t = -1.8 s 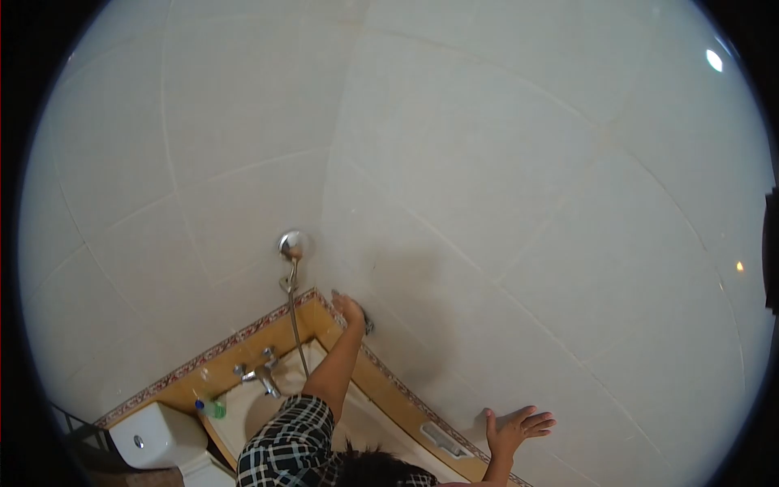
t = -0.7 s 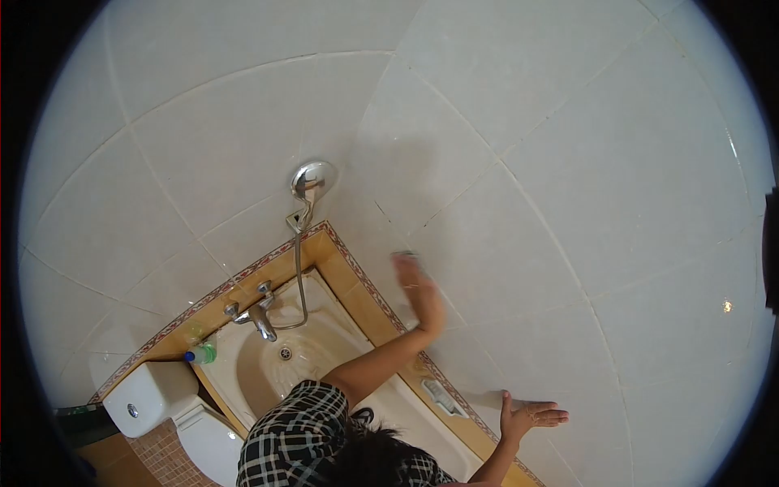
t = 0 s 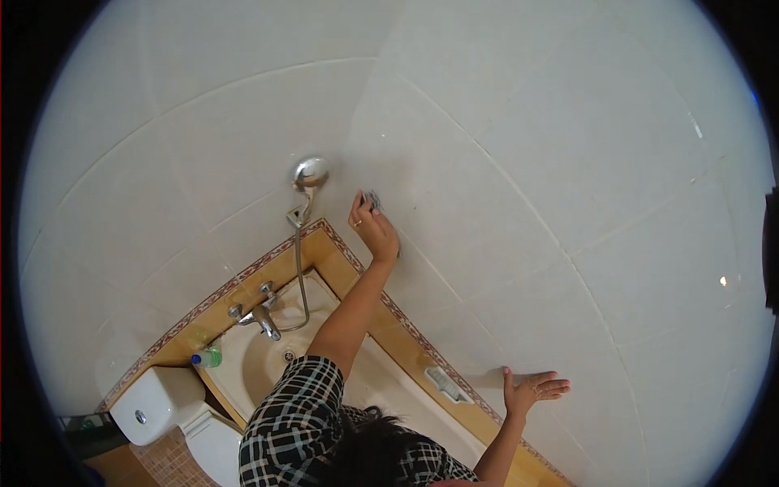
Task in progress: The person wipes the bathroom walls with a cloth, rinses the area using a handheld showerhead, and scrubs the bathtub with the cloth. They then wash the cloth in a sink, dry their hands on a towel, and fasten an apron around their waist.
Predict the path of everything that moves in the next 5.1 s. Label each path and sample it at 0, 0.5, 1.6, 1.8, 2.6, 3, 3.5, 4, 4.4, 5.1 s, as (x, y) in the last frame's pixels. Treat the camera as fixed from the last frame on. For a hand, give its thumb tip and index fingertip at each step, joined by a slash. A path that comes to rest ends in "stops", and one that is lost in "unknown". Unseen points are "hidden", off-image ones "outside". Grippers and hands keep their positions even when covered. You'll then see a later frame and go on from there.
gray checked cloth: (372, 202) hidden (313, 422) (317, 430) (297, 437) (303, 443) (346, 457) (384, 467) (404, 477) (404, 482)
chrome handheld showerhead with hose: (310, 177) (311, 179) (286, 401) (297, 415) (266, 418) (278, 417) (431, 434) (585, 413) (534, 414) (513, 430)
left hand: (376, 210)/(369, 200) (312, 209)/(301, 207) (302, 414)/(294, 409) (309, 426)/(293, 416) (286, 428)/(282, 429) (294, 432)/(287, 432) (403, 447)/(394, 440) (390, 455)/(384, 452) (405, 468)/(400, 466) (403, 472)/(400, 469)
right hand: (508, 368)/(559, 375) (487, 373)/(538, 372) (281, 341)/(281, 342) (272, 342)/(269, 340) (268, 333)/(270, 324) (304, 418)/(298, 410) (410, 437)/(410, 433) (572, 434)/(570, 432) (519, 426)/(517, 421) (493, 434)/(491, 427)

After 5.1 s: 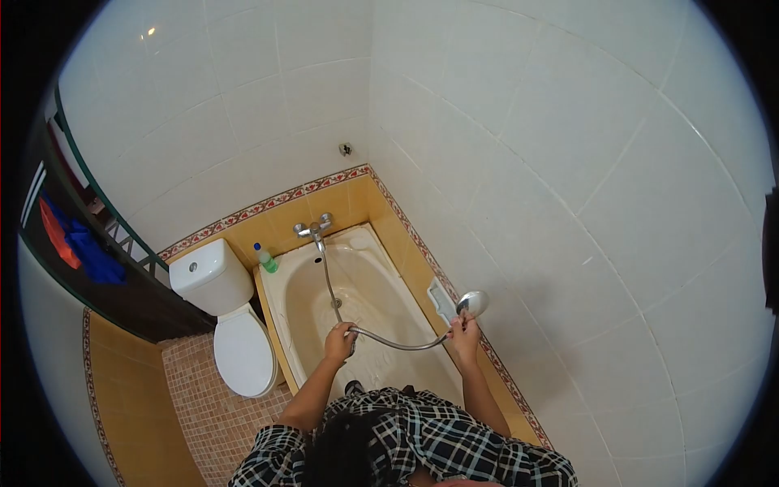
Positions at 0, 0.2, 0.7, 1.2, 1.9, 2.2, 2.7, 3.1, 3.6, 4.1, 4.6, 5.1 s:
gray checked cloth: (352, 348) (356, 340) (371, 310) (365, 322) (370, 288) (367, 301) (365, 293) (357, 321) (350, 335) (352, 342) (364, 340) (379, 341)
chrome handheld showerhead with hose: (470, 306) (497, 288) (543, 264) (505, 258) (513, 246) (506, 228) (483, 209) (465, 222) (437, 260) (438, 281) (484, 291) (501, 342)
left hand: (355, 334)/(354, 327) (360, 329)/(358, 322) (378, 290)/(377, 284) (372, 304)/(371, 300) (376, 269)/(375, 264) (374, 280)/(373, 276) (370, 269)/(369, 265) (362, 300)/(362, 296) (353, 319)/(351, 313) (357, 327)/(356, 322) (373, 325)/(373, 319) (390, 331)/(391, 326)
right hand: (455, 319)/(456, 314) (476, 292)/(478, 289) (506, 252)/(508, 250) (475, 260)/(479, 258) (472, 230)/(476, 228) (470, 224)/(474, 222) (448, 205)/(452, 202) (436, 230)/(442, 226) (423, 272)/(428, 267) (428, 294)/(431, 291) (460, 291)/(465, 292) (476, 331)/(481, 333)

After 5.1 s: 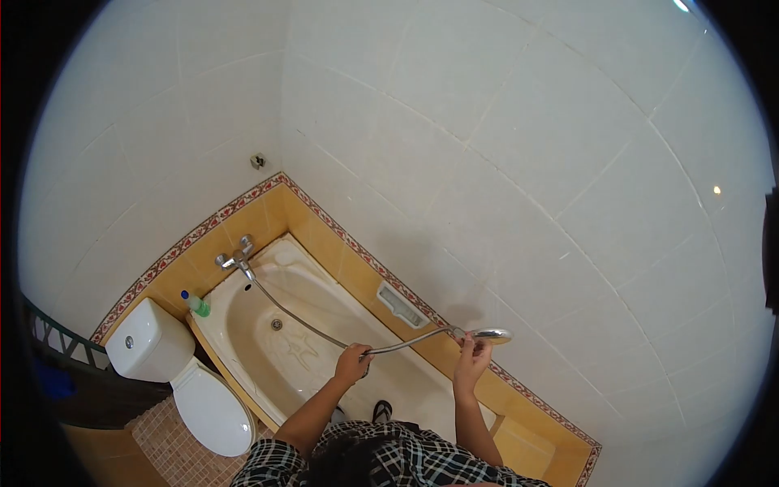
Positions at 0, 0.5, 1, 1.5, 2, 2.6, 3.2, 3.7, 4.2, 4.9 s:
gray checked cloth: (365, 369) (363, 386) (382, 385) (382, 387) (381, 388) (378, 355) (386, 361) (394, 377) hidden hidden
chrome handheld showerhead with hose: (489, 337) (477, 350) (513, 379) (481, 386) (510, 380) (531, 339) (506, 362) (507, 390) (490, 396) (441, 359)
left hand: (372, 356)/(370, 349) (370, 374)/(369, 367) (391, 372)/(390, 366) (388, 385)/(388, 379) (391, 377)/(390, 371) (394, 323)/(391, 317) (405, 339)/(404, 332) (405, 370)/(404, 364) (393, 384)/(392, 379) (348, 379)/(347, 374)
right hand: (469, 337)/(472, 336) (459, 354)/(461, 353) (493, 378)/(494, 378) (459, 392)/(461, 390) (489, 379)/(489, 379) (516, 335)/(519, 331) (498, 362)/(502, 358) (488, 389)/(489, 390) (469, 397)/(473, 396) (425, 366)/(429, 362)

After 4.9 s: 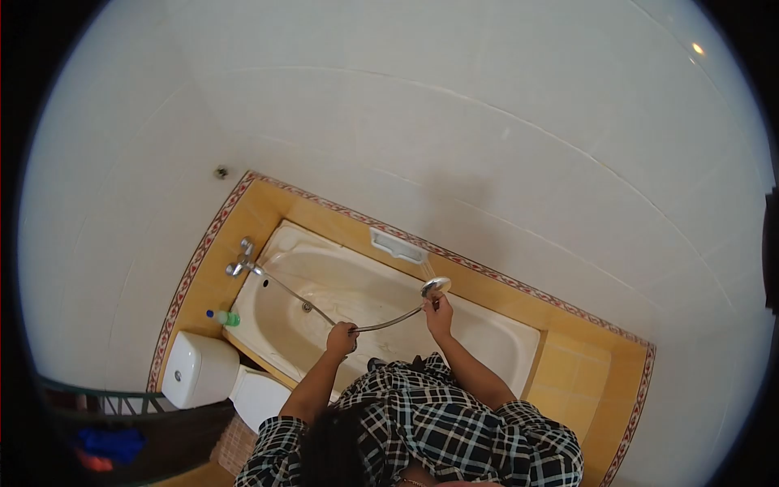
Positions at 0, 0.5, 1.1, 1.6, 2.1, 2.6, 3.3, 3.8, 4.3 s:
gray checked cloth: hidden hidden hidden hidden (274, 280) (276, 276) (252, 276) (282, 285) (356, 275)
chrome handheld showerhead with hose: (435, 289) (354, 256) (275, 195) (249, 150) (209, 127) (202, 146) stops
left hand: (358, 334)/(356, 329) (306, 333)/(304, 329) (262, 293)/(252, 278) (250, 270)/(242, 261) (265, 268)/(258, 267) (266, 265)/(271, 266) (254, 270)/(251, 273) (271, 272)/(266, 275) (352, 268)/(353, 263)
right hand: (426, 300)/(429, 295) (346, 269)/(348, 266) (279, 212)/(281, 210) (255, 166)/(256, 166) (211, 143)/(212, 140) (209, 160)/(209, 157) (254, 268)/(249, 263) (281, 271)/(282, 269) (384, 255)/(384, 254)

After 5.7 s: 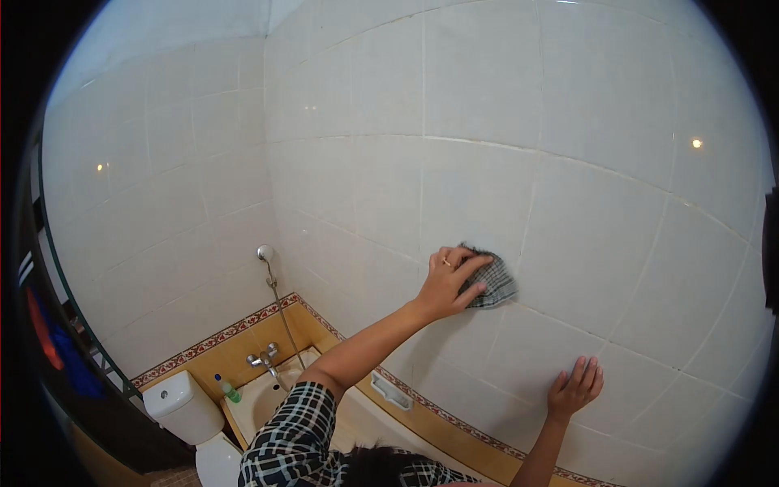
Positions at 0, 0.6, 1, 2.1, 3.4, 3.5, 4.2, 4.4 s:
gray checked cloth: (488, 280) (449, 245) (390, 197) (340, 227) (502, 165) (572, 290) (503, 360) (475, 363)
left hand: (481, 287)/(481, 262) (452, 255)/(432, 217) (400, 201)/(397, 181) (356, 238)/(339, 223) (517, 194)/(496, 155) (554, 315)/(567, 284) (502, 368)/(493, 344) (479, 376)/(472, 357)
right hand: (568, 372)/(584, 357) (568, 375)/(583, 360) (569, 377)/(584, 362) (518, 375)/(548, 369) (585, 391)/(619, 387) (582, 390)/(616, 385) stops

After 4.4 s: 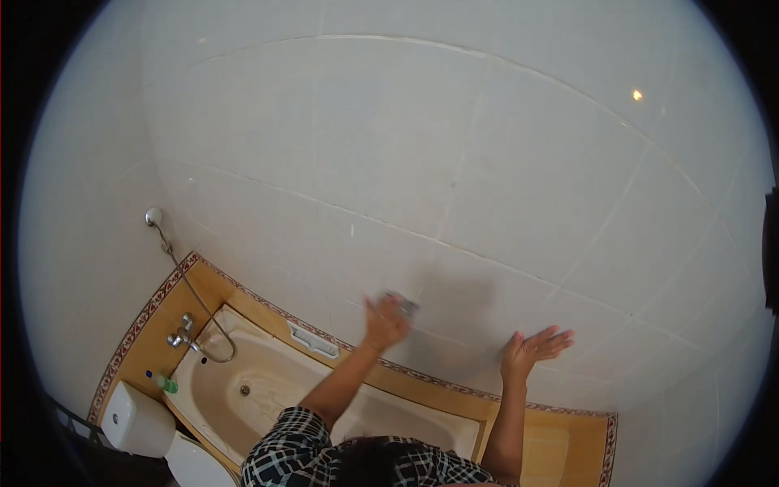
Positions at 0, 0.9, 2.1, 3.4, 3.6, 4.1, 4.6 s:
gray checked cloth: (400, 307) (250, 246) (274, 286) (271, 204) (346, 238) (367, 281) (327, 261)
left hand: (408, 320)/(396, 301) (255, 243)/(247, 246) (277, 285)/(276, 290) (301, 219)/(280, 202) (367, 249)/(342, 228) (364, 302)/(372, 283) (265, 333)/(267, 321)
right hand: (521, 331)/(558, 327) (433, 306)/(469, 289) (430, 305)/(469, 289) (434, 312)/(465, 290) (434, 310)/(464, 290) (344, 318)/(362, 287) (312, 264)/(309, 245)

